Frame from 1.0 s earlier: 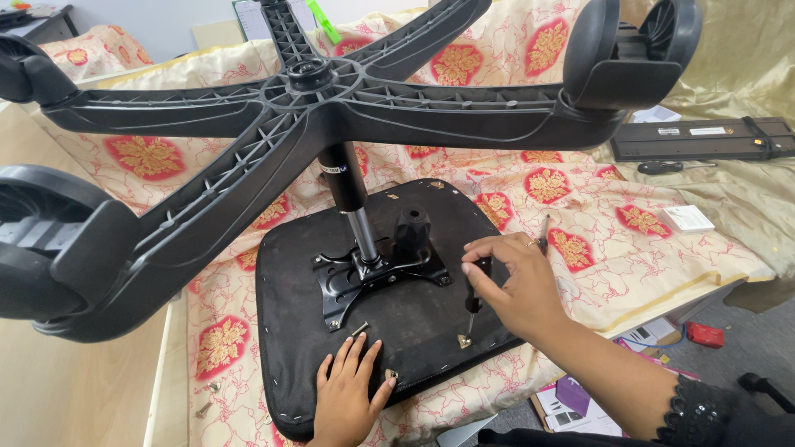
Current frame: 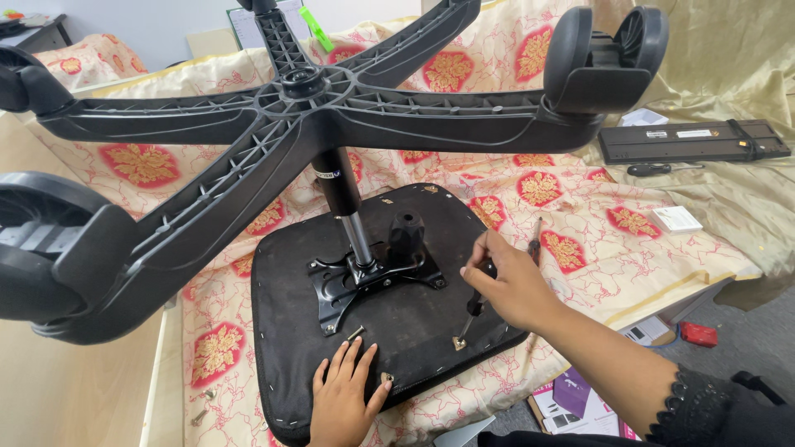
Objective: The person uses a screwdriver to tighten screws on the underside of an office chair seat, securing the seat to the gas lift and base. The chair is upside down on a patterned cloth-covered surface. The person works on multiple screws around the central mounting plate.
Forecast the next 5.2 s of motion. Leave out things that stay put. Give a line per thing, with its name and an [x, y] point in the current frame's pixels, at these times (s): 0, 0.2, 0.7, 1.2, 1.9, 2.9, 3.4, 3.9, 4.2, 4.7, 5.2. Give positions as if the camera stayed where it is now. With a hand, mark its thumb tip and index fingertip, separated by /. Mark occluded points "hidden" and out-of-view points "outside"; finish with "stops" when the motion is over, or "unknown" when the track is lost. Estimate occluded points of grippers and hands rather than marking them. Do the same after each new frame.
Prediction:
black-handled screwdriver: [477, 299] [472, 304] [469, 308] [462, 304] [467, 290] [468, 295] [467, 300] [466, 293] [457, 301] [459, 304] [465, 296]
left hand: [386, 383]/[372, 343] [386, 382]/[371, 343] [387, 382]/[371, 342] [392, 360]/[386, 339] [487, 300]/[477, 273] [490, 290]/[465, 279] [496, 303]/[471, 284] [478, 297]/[459, 281] [476, 293]/[450, 271] [473, 286]/[451, 275] [469, 311]/[459, 281]
right hand: [468, 271]/[482, 264] [470, 284]/[472, 259] [462, 293]/[460, 287] [454, 284]/[454, 260] [492, 264]/[481, 254] [513, 390]/[501, 320] stops

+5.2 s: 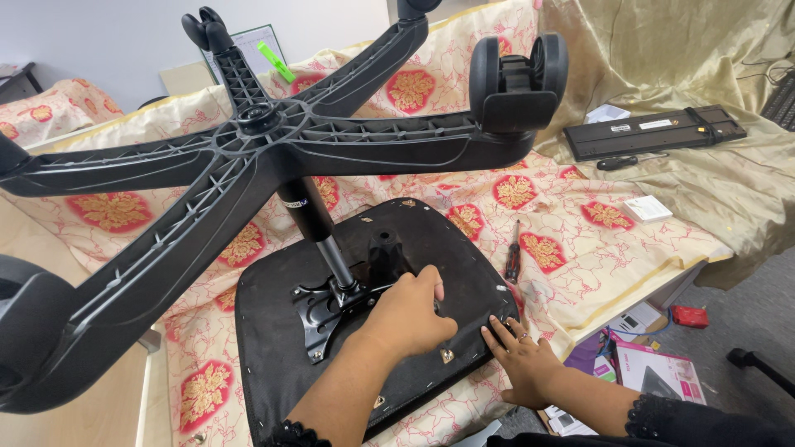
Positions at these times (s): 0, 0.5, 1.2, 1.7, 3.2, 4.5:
black-handled screwdriver: [439, 312] [424, 328] stops
left hand: [443, 326]/[433, 297] [435, 310]/[404, 294] [428, 299]/[411, 298] [422, 346]/[422, 313] [430, 306]/[413, 305] [427, 314]/[412, 295]

